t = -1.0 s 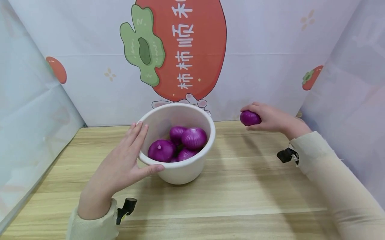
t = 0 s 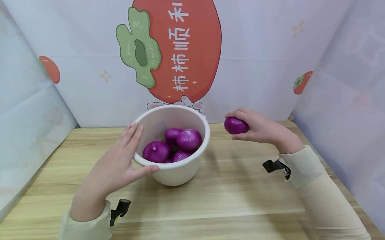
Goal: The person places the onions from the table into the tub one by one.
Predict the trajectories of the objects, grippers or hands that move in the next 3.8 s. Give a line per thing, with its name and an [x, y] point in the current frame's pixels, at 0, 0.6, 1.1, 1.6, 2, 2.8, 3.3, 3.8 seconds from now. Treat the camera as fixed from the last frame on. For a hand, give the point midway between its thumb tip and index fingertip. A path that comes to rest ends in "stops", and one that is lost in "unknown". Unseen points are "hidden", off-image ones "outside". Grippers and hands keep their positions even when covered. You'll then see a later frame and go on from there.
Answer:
purple onion: [237, 125] [230, 121] [226, 118] [210, 120] [199, 123] [184, 137] [179, 145] [172, 154]
right hand: [230, 129] [222, 125] [216, 123] [200, 124] [188, 128] [173, 143] [168, 150] [169, 151]

